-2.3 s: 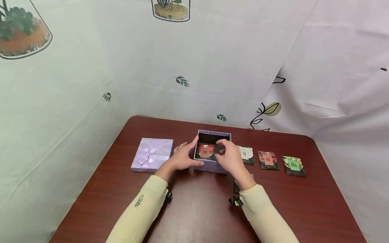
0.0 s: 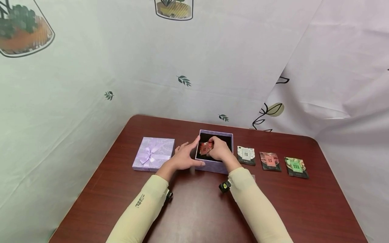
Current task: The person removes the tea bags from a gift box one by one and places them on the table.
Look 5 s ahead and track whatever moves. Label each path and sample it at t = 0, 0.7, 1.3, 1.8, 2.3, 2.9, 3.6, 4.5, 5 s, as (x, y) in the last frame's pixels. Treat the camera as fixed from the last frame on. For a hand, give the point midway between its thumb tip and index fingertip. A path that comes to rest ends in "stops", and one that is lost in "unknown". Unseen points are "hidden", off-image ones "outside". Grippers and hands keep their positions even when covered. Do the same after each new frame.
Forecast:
red and black tea bag: (207, 149) (207, 147) (210, 144) (214, 144) (221, 148) (228, 152) (232, 156) (242, 164) (250, 168)
right hand: (205, 149) (205, 148) (208, 145) (213, 144) (224, 149) (231, 153) (236, 158) (246, 167) (254, 171)

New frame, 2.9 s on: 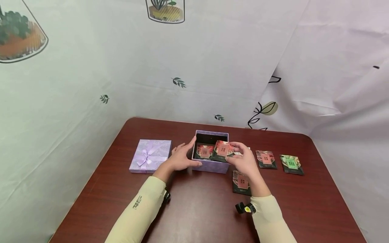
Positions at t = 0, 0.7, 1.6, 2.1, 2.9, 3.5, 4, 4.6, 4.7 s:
red and black tea bag: (223, 151) (228, 155) (239, 164) (246, 167) (258, 175) (263, 178) (266, 180) stops
right hand: (226, 152) (232, 157) (242, 165) (250, 169) (263, 176) (269, 180) (271, 182) stops

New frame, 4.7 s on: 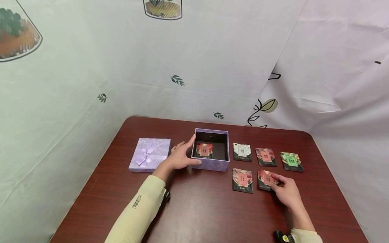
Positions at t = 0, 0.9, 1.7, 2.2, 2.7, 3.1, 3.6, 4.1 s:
right hand: (272, 182) (270, 176) (252, 160) (234, 151) (224, 150) (216, 148) (208, 146) (204, 146)

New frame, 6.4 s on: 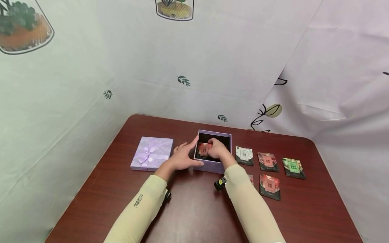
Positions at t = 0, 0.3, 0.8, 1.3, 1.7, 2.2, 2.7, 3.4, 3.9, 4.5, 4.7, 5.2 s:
red and black tea bag: (205, 150) (205, 149) (207, 146) (208, 144) (210, 143) (213, 145) (217, 147) (225, 148) (234, 150) (251, 156) (257, 158) (267, 164)
right hand: (206, 148) (205, 148) (205, 146) (207, 144) (210, 142) (213, 145) (219, 147) (228, 148) (237, 149) (257, 155) (262, 158) (274, 164)

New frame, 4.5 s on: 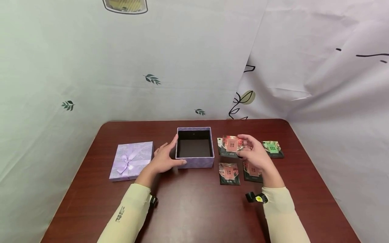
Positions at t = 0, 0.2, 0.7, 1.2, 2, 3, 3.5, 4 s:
red and black tea bag: (231, 146) (237, 148) (248, 152) (258, 156) (267, 164) (276, 171) stops
right hand: (237, 145) (242, 146) (254, 150) (264, 155) (273, 163) (283, 171) stops

